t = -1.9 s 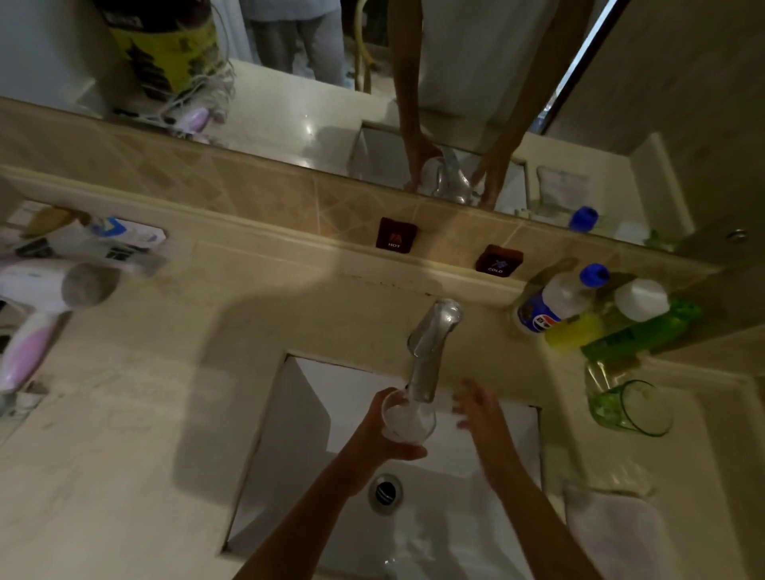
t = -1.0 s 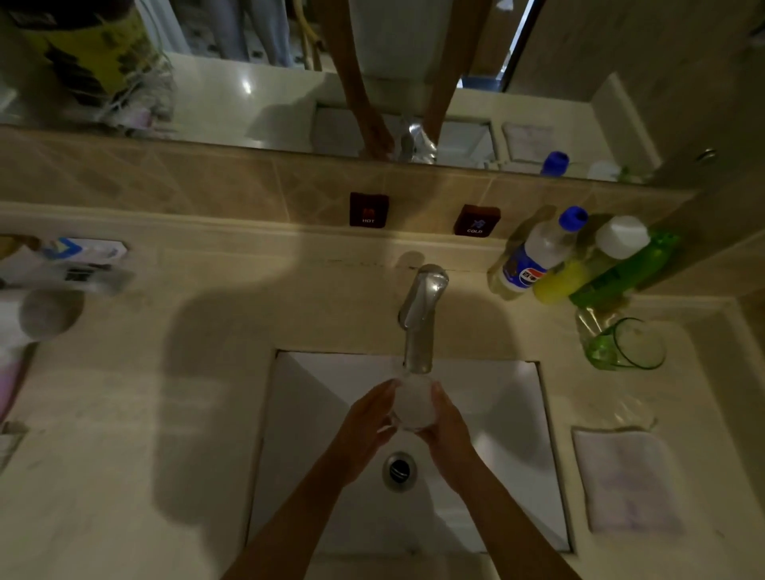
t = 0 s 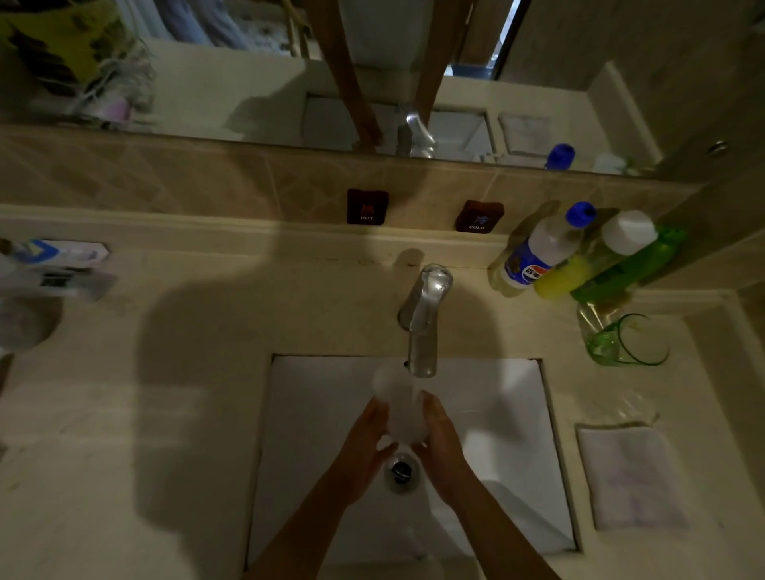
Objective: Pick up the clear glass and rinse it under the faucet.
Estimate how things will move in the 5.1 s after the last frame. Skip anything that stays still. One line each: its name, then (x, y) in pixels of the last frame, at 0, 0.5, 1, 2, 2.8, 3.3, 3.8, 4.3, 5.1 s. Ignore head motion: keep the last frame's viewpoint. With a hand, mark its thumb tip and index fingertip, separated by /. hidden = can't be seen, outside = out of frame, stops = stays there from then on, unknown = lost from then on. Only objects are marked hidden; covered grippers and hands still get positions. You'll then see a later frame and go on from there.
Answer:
clear drinking glass: (402, 407) (406, 409) (407, 437) (406, 425) (408, 417) (406, 416) (413, 418) (411, 418) (409, 412)
left hand: (387, 406)/(398, 394) (391, 410)/(397, 398) (412, 413)/(393, 399) (410, 400)/(409, 411) (405, 390)/(416, 410) (436, 395)/(429, 410) (404, 386)/(426, 403) (411, 387)/(420, 410) (396, 382)/(418, 403)
right hand: (422, 399)/(410, 397) (420, 395)/(408, 392) (432, 404)/(406, 434) (401, 411)/(420, 401) (407, 412)/(427, 390) (421, 398)/(422, 390) (430, 379)/(411, 393) (420, 404)/(415, 400) (405, 410)/(418, 388)

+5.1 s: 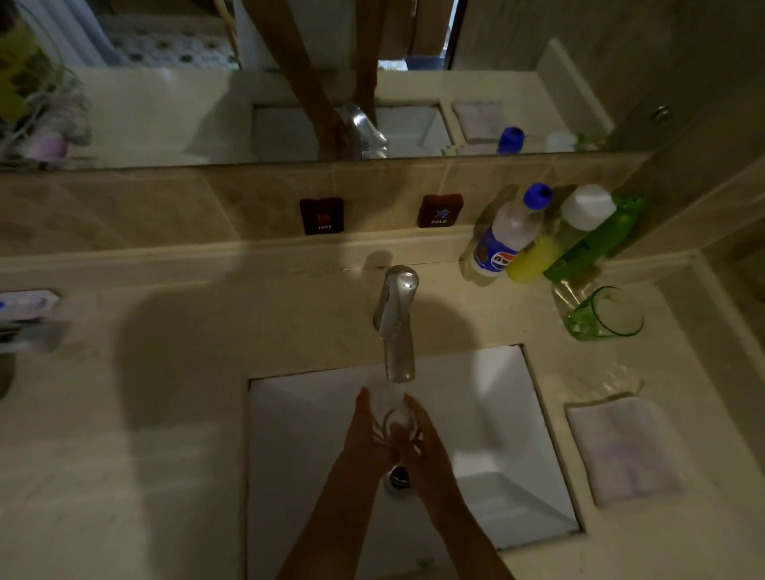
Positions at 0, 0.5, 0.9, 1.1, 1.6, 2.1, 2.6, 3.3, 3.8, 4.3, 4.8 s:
clear drinking glass: (396, 419) (391, 419) (397, 429) (405, 431) (395, 439) (399, 427) (406, 418) (405, 425) (405, 450) (461, 490) (538, 508)
left hand: (379, 390)/(406, 406) (391, 390)/(423, 408) (387, 397)/(393, 418) (394, 403)/(419, 418) (370, 396)/(402, 410) (406, 421)/(393, 397) (392, 393)/(397, 395) (397, 409)/(399, 398) (381, 435)/(404, 439) (367, 512)/(423, 506) outside/(406, 578)
right hand: (388, 419)/(401, 394) (400, 400)/(389, 403) (407, 417)/(396, 430) (412, 398)/(395, 426) (406, 407)/(409, 397) (444, 400)/(426, 400) (404, 332)/(377, 309) (426, 366)/(391, 309) (395, 495)/(415, 449) (435, 548)/(456, 462) (525, 572)/(534, 473)

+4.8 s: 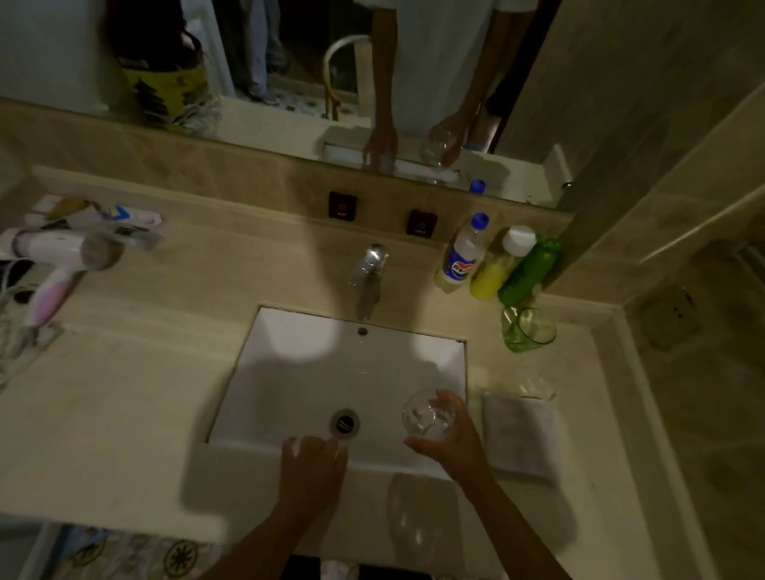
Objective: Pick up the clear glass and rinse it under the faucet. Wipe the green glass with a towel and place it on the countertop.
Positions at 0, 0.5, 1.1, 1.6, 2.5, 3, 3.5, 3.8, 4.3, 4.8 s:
clear drinking glass: (428, 416) (433, 413) (440, 414) (434, 409) (431, 420) (560, 386) (595, 353) (592, 346) stops
left hand: (324, 471)/(328, 472) (336, 468)/(330, 473) (336, 465)/(330, 475) (336, 461)/(328, 472) (340, 458)/(330, 473) (332, 470)/(319, 477) (333, 469)/(323, 479) (334, 465)/(324, 478) (337, 465)/(328, 479) (339, 463)/(331, 475)
right hand: (405, 450)/(434, 398) (424, 436)/(435, 380) (438, 438)/(434, 385) (430, 427)/(429, 373) (419, 440)/(425, 384) (546, 389)/(570, 372) (573, 346)/(597, 344) (566, 351)/(597, 345) (539, 373)/(548, 372) (523, 330)/(528, 330)

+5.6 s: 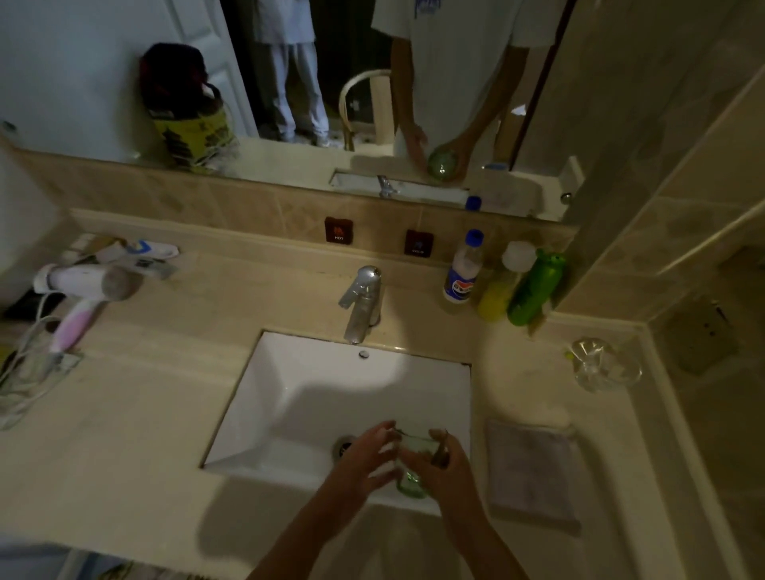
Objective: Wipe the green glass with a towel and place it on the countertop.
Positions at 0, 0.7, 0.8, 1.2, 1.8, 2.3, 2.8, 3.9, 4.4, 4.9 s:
green drinking glass: (417, 464) (346, 462) (339, 465) (330, 459) (328, 425) (308, 417) (300, 404) (334, 399) (314, 391) (316, 400)
small pale towel: (532, 472) (532, 472) (538, 478) (537, 459) (320, 421) (298, 388) (274, 387) (322, 355) (279, 363) (305, 362)
left hand: (387, 442)/(396, 437) (365, 456)/(359, 444) (360, 455)/(353, 448) (343, 447)/(342, 443) (336, 374)/(364, 402) (307, 377)/(335, 391) (293, 363)/(324, 381) (317, 367)/(347, 380) (302, 353)/(329, 365) (312, 360)/(332, 368)
right hand: (399, 454)/(422, 438) (475, 473)/(493, 448) (479, 470)/(493, 443) (547, 434)/(535, 453) (334, 414)/(340, 387) (310, 386)/(335, 357) (280, 398)/(310, 363) (336, 327)/(344, 323) (285, 372)/(317, 340) (309, 369)/(321, 341)

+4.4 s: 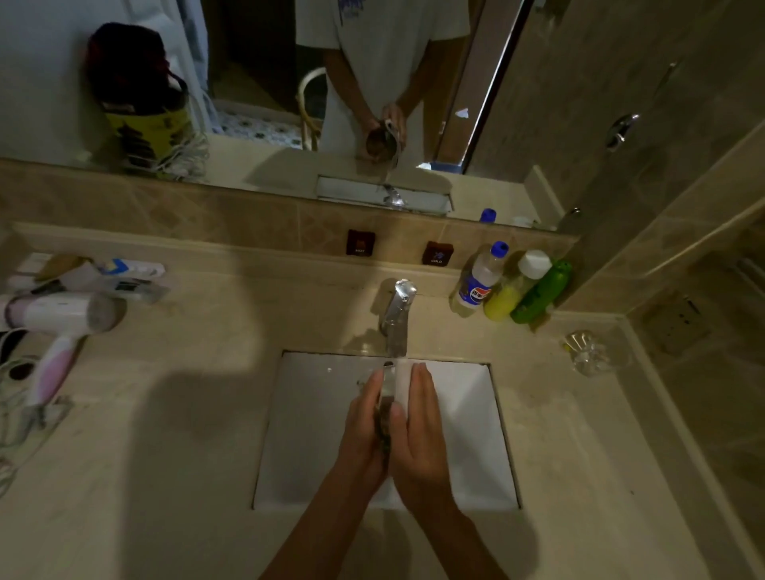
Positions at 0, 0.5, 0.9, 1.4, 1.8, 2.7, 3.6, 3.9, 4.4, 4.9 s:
green drinking glass: (382, 409) (392, 419) (417, 418) (397, 414) (403, 423) (408, 424) (411, 453) (418, 461) (427, 423) (447, 427)
small pale towel: (402, 392) (413, 385) (425, 373) (420, 404) (423, 385) (429, 423) (453, 472) (444, 485) (446, 447) (456, 449)
left hand: (381, 374)/(394, 381) (403, 382)/(401, 385) (411, 385)/(426, 392) (390, 379)/(414, 390) (411, 389)/(426, 398) (412, 395)/(428, 406) (436, 400)/(449, 447) (442, 404)/(449, 465) (446, 418)/(425, 388) (441, 386)/(440, 405)
right hand: (394, 399)/(410, 362) (404, 391)/(404, 361) (434, 351)/(425, 339) (407, 419)/(431, 381) (419, 380)/(421, 360) (421, 439)/(421, 421) (426, 511)/(416, 466) (429, 511)/(409, 459) (421, 468)/(421, 436) (439, 479)/(431, 463)

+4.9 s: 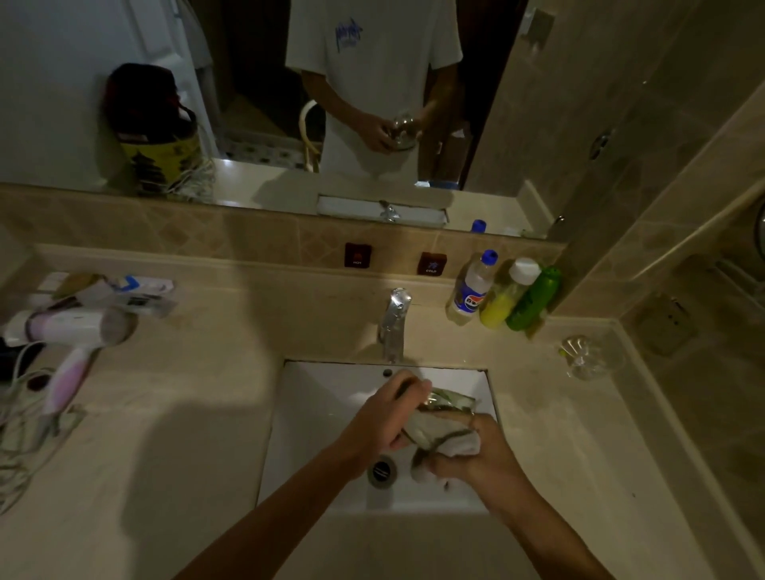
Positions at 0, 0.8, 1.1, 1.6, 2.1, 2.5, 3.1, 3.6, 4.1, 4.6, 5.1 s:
green drinking glass: (435, 419) (419, 425) (415, 427) (406, 419) (393, 427) (407, 409) (410, 420) (405, 428) (396, 421) (385, 436) (397, 429)
small pale towel: (442, 438) (426, 444) (418, 465) (408, 459) (403, 442) (418, 429) (418, 449) (409, 471) (407, 445) (402, 458) (415, 463)
left hand: (429, 381)/(429, 398) (414, 386)/(414, 411) (409, 385)/(413, 412) (400, 389)/(403, 398) (389, 383)/(401, 426) (389, 359)/(410, 390) (395, 377)/(403, 393) (381, 391)/(390, 396) (381, 391)/(382, 412) (393, 400)/(408, 426) (396, 403)/(394, 411)
right hand: (427, 466)/(420, 452) (401, 465)/(390, 433) (395, 459)/(388, 449) (392, 447)/(384, 432) (389, 461)/(369, 438) (405, 451)/(387, 421) (400, 463)/(391, 435) (395, 473)/(380, 431) (386, 455)/(374, 435) (378, 487)/(358, 438) (402, 482)/(394, 472)

